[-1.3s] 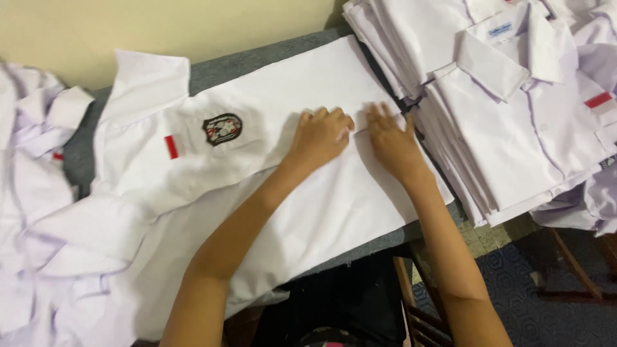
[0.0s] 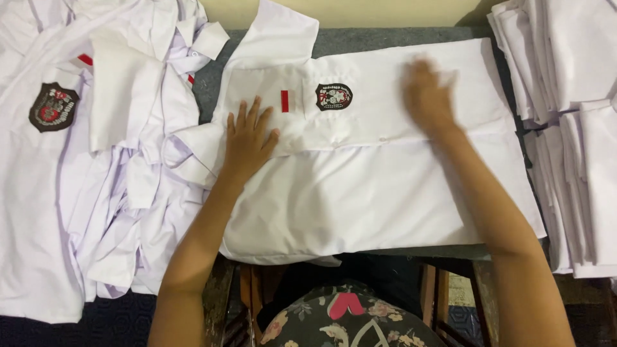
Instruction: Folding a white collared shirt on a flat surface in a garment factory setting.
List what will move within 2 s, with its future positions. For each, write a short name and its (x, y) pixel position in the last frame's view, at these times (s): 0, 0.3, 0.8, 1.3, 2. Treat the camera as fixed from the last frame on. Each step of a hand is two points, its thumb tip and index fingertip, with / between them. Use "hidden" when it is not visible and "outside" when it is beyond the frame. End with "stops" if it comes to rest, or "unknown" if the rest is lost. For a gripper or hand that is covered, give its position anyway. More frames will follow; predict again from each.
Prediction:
white collared shirt with crest badge: (357, 145) (357, 145) (357, 145) (357, 144) (348, 181)
left hand: (276, 133)/(272, 110) (288, 168)/(297, 150) (261, 268)/(246, 230) (220, 242)/(211, 238) (173, 202)/(173, 205)
right hand: (409, 88)/(408, 69) (350, 189)/(336, 164) (471, 181)/(472, 155) (489, 210)/(515, 204) (450, 310)/(439, 314)

